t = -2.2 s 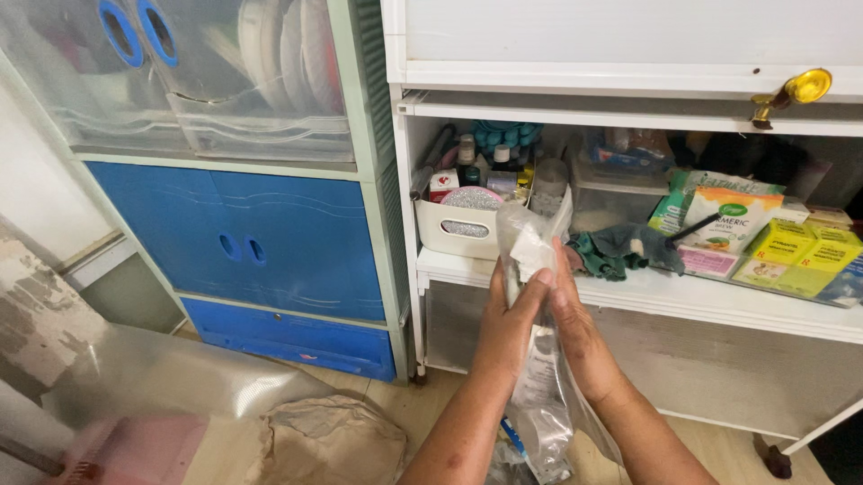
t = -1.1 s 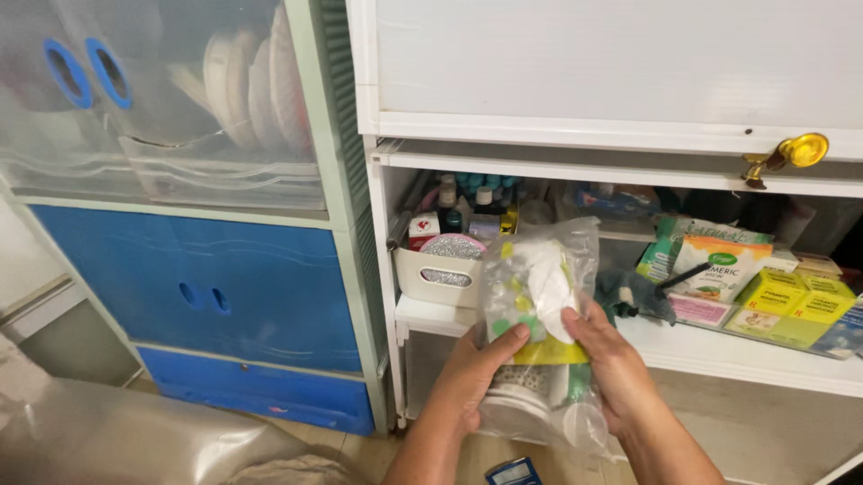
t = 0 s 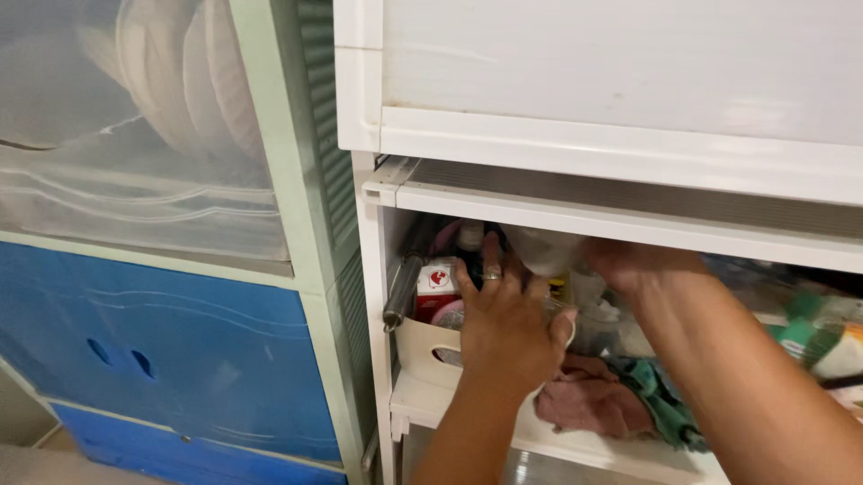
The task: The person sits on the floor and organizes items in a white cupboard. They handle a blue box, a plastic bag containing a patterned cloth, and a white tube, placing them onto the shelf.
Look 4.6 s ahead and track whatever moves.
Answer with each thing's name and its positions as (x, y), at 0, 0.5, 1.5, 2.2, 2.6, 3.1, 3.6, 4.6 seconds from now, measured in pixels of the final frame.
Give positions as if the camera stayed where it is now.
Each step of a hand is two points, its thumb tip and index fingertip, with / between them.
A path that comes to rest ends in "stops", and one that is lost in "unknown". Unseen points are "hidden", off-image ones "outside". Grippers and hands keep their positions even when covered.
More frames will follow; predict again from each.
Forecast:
left hand: (570, 310)/(542, 259) (571, 311)/(539, 236) (551, 294)/(527, 257) outside/(626, 452) outside outside outside outside
right hand: (632, 169)/(604, 177) (568, 123)/(549, 137) (555, 185)/(536, 190) (622, 478)/(606, 466) outside outside outside outside

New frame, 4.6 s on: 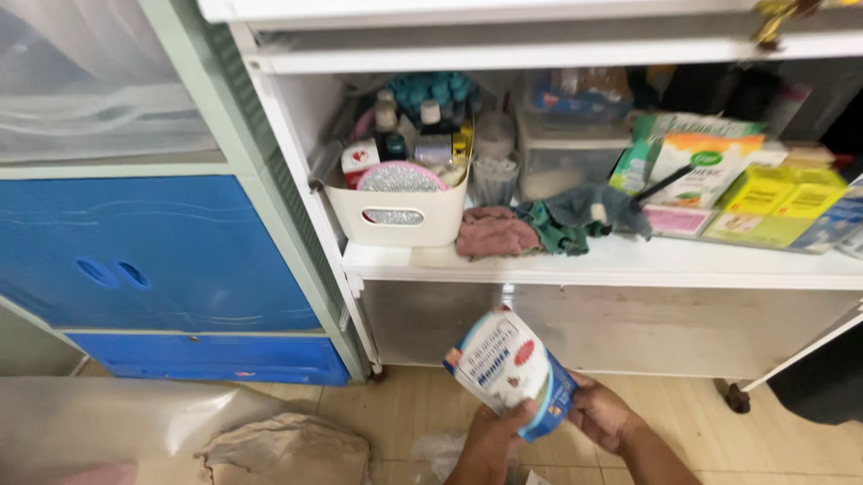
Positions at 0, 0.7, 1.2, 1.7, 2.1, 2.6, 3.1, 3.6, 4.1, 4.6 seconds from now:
blue and white glucose pouch: (511, 373) (498, 319) (499, 319) (541, 301) (534, 337) (490, 337) (449, 306) (501, 334) (465, 314) (444, 300)
grey-blue and green cloth: (583, 218) (565, 244) (579, 255) (525, 328) (549, 303) (495, 354) (465, 326) (522, 272) (479, 342) (479, 308)
left hand: (529, 401)/(524, 379) (502, 341)/(500, 321) (495, 338)/(494, 323) (536, 349)/(522, 301) (519, 328)/(523, 295) (415, 309)/(510, 280) (365, 298)/(476, 247) (382, 326)/(507, 260) (361, 293)/(492, 241) (383, 303)/(488, 274)
right hand: (563, 403)/(539, 372) (603, 249)/(596, 236) (599, 239)/(600, 235) (510, 362)/(497, 318) (559, 282)/(558, 222) (467, 353)/(486, 257) (451, 376)/(455, 286) (521, 239)/(535, 171) (460, 371)/(486, 270) (463, 311)/(489, 220)

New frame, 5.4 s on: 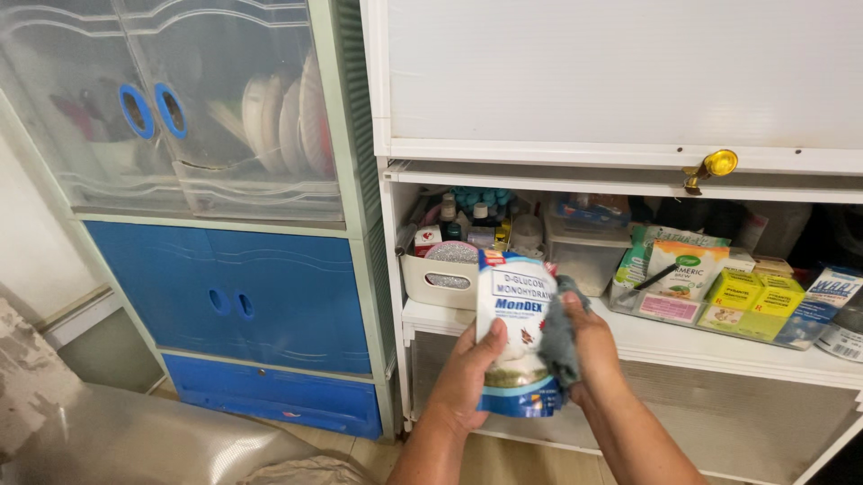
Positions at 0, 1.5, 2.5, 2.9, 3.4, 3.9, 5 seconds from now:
blue and white glucose pouch: (518, 335) (520, 336) (511, 339) (485, 318) (441, 298) (459, 305) (550, 301)
grey-blue and green cloth: (561, 334) (540, 294) (535, 307) (534, 333) (511, 388) (535, 374) (611, 318)
left hand: (497, 318)/(518, 308) (492, 320)/(541, 319) (497, 332)/(526, 327) (470, 313)/(499, 306) (432, 302)/(457, 286) (454, 305)/(464, 291) (575, 344)/(539, 287)
right hand: (572, 295)/(549, 303) (520, 280)/(552, 235) (530, 277)/(535, 280) (539, 303)/(534, 299) (509, 365)/(503, 363) (524, 347)/(522, 355) (547, 305)/(544, 313)

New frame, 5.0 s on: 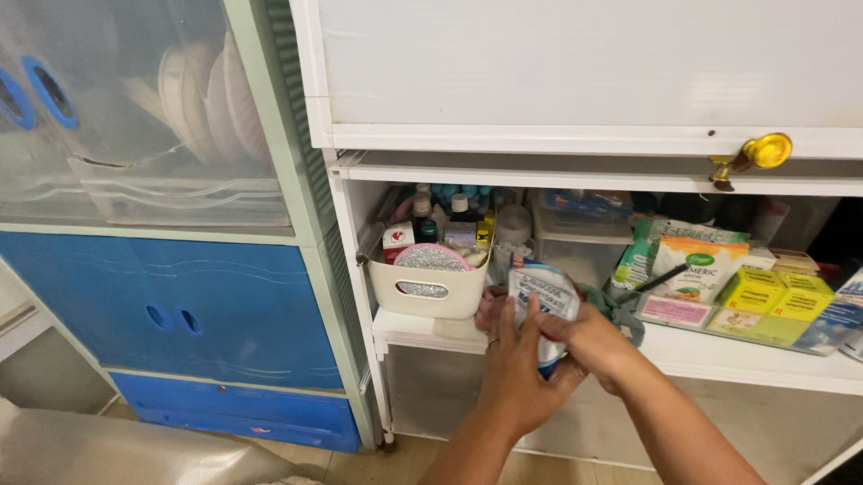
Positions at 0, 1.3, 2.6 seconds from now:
blue and white glucose pouch: (543, 313) (542, 279) hidden
left hand: (576, 370)/(529, 298) (467, 245)/(454, 244) (524, 192)/(538, 200)
right hand: (539, 317)/(536, 322) (534, 299)/(554, 305) (578, 212)/(586, 199)

